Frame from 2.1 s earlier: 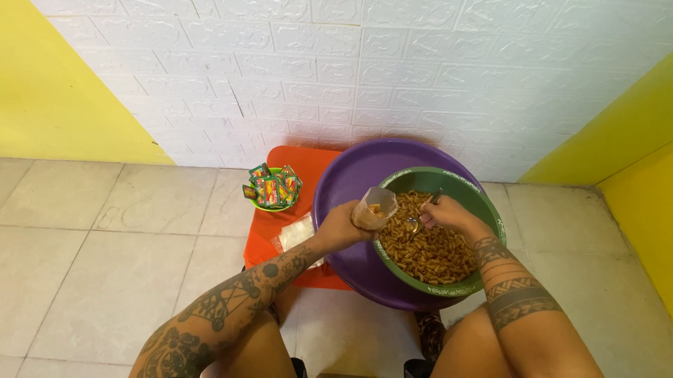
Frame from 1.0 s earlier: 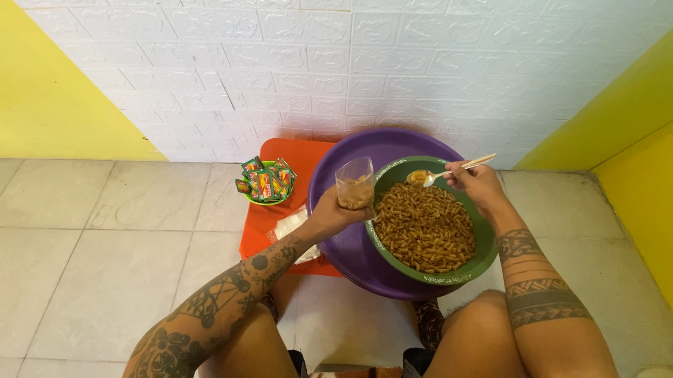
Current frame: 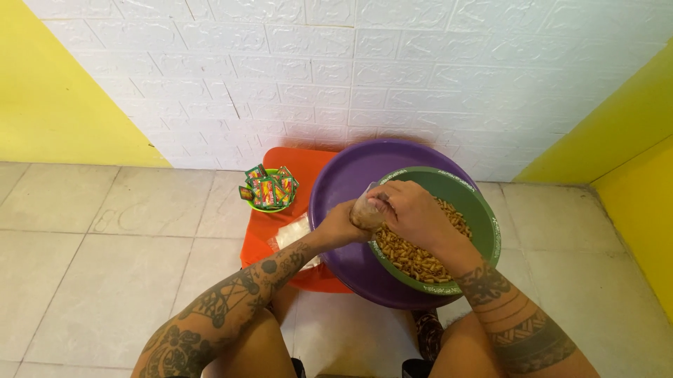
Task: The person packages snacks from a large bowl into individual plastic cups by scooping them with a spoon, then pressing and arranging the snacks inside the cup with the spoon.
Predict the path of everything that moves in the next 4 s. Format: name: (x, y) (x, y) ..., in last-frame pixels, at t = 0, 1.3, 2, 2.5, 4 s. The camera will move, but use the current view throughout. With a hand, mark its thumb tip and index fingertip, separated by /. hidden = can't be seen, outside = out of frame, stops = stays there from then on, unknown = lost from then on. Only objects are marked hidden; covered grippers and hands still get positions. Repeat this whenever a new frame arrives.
clear plastic snack pouch: (366, 209) (370, 215) (371, 207) (346, 200) (277, 165)
metal spoon: (383, 202) (388, 201) (402, 191) (439, 163) (453, 212)
left hand: (373, 237)/(373, 218) (378, 244)/(378, 220) (376, 238)/(377, 218) (357, 226)/(350, 203) (296, 180)/(278, 172)
right hand: (372, 198)/(370, 195) (386, 201)/(381, 204) (402, 188)/(391, 188) (448, 156)/(436, 158) (460, 207)/(453, 208)

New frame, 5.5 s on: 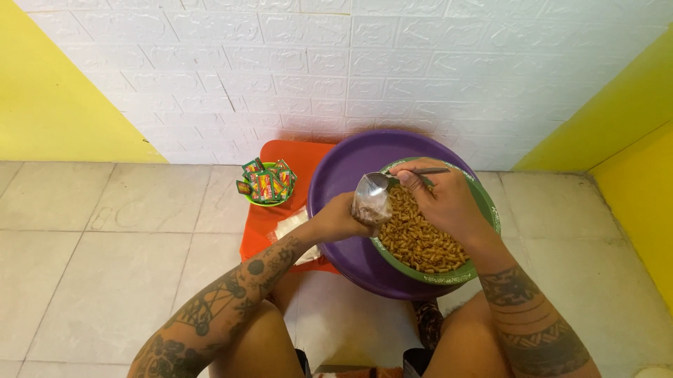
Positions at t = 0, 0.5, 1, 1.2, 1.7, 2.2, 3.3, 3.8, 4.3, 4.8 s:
clear plastic snack pouch: (371, 201) (369, 208) (366, 204) (365, 208) (364, 209) (371, 198) (373, 232) (368, 220) (369, 221) (355, 227)
metal spoon: (402, 174) (399, 185) (394, 186) (385, 195) (383, 193) (402, 185) (407, 220) (397, 213) (404, 207) (372, 220)
left hand: (378, 234)/(377, 212) (371, 251)/(375, 226) (372, 239)/(373, 214) (370, 240)/(371, 213) (369, 237)/(370, 211) (379, 230)/(373, 205) (384, 263)/(372, 235) (387, 243)/(371, 223) (385, 246)/(370, 221) (369, 246)/(358, 224)
right hand: (402, 171)/(392, 171) (400, 181)/(385, 183) (394, 185)/(381, 186) (387, 191)/(373, 194) (384, 192)/(372, 193) (396, 182)/(384, 188) (405, 215)/(392, 222) (399, 209)/(386, 213) (406, 201)/(391, 206) (371, 217)/(359, 218)

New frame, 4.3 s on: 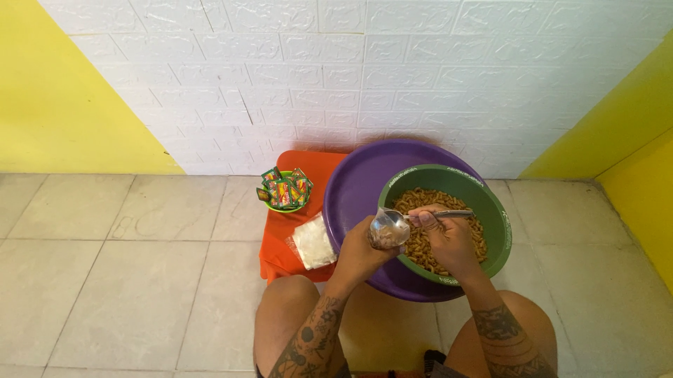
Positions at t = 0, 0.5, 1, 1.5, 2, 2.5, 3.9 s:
clear plastic snack pouch: (389, 229) (376, 234) (374, 229) (369, 238) (375, 240) (388, 230) (385, 222)
metal spoon: (423, 215) (395, 228) (402, 227) (403, 234) (414, 232) (429, 225) (454, 195)
left hand: (405, 251)/(390, 229) (390, 252)/(378, 232) (387, 244)/(374, 227) (382, 251)/(372, 236) (387, 255)/(376, 236) (394, 244)/(385, 221) (412, 245)/(394, 231)
right hand: (425, 210)/(410, 214) (394, 225)/(383, 226) (400, 226)/(389, 224) (400, 233)/(388, 232) (406, 230)/(396, 232) (399, 228)/(416, 228) (458, 185)/(445, 189)

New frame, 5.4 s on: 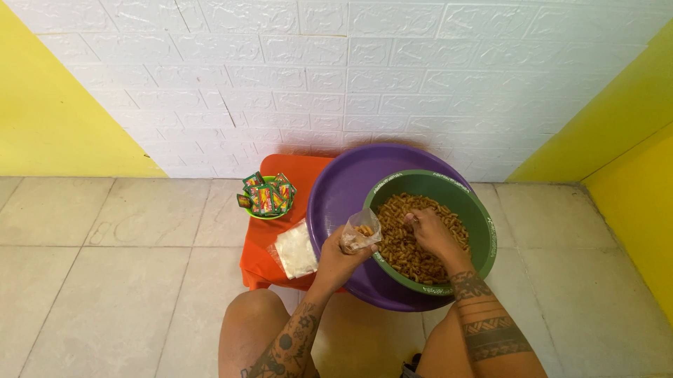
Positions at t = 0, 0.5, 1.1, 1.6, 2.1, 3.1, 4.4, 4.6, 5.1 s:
clear plastic snack pouch: (361, 231) (361, 234) (353, 232) (340, 223) (355, 231) (360, 247) (367, 246) (358, 246) (362, 244)
metal spoon: (410, 226) (402, 226) (420, 222) (445, 211) (435, 205) (373, 239) (399, 231) (373, 249) (378, 247)
left hand: (381, 249)/(368, 235) (379, 251)/(367, 237) (377, 252)/(363, 233) (368, 243)/(350, 235) (379, 249)/(360, 236) (378, 272)/(370, 260) (380, 270)/(369, 257) (377, 263)/(365, 253) (380, 263)/(369, 251)
right hand: (411, 217)/(410, 223) (402, 215)/(399, 232) (419, 213)/(414, 223) (454, 201)/(441, 207) (444, 194)/(430, 205) (367, 236)/(367, 240) (395, 233)/(386, 235) (366, 249)/(363, 246) (372, 247)/(369, 243)

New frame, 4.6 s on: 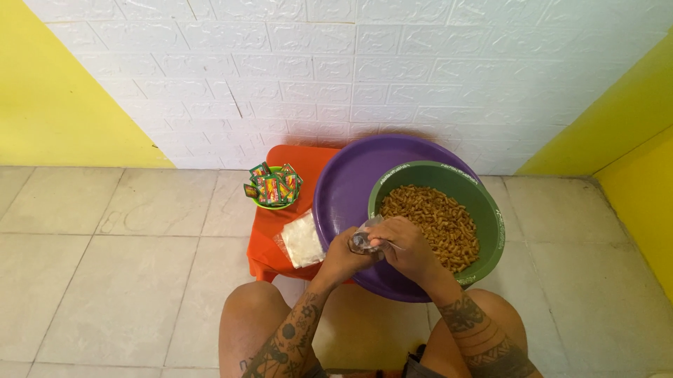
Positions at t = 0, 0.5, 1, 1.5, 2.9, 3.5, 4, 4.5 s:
metal spoon: (379, 242) (384, 239) (384, 239) (388, 235) (438, 207) (399, 220) (407, 218) (408, 217)
right hand: (372, 241)/(368, 238) (378, 239)/(375, 235) (384, 236)/(378, 235) (391, 235)/(382, 232) (449, 196)/(432, 207) (398, 216)/(385, 217) (410, 216)/(396, 217) (412, 213)/(396, 221)

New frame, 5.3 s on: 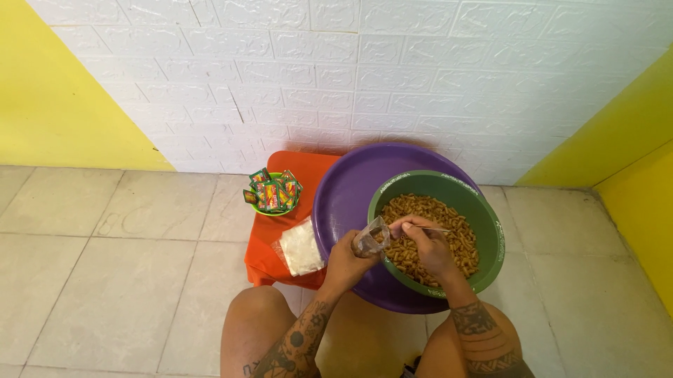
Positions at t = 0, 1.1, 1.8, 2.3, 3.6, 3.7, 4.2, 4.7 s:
metal spoon: (406, 226) (411, 223) (396, 232) (396, 233) (398, 231) (397, 231) (401, 227) (461, 224)
right hand: (406, 223)/(391, 229) (415, 220)/(399, 225) (394, 229)/(381, 235) (394, 231)/(381, 236) (398, 227)/(383, 232) (395, 228)/(381, 233) (403, 221)/(387, 228) (465, 216)/(457, 228)

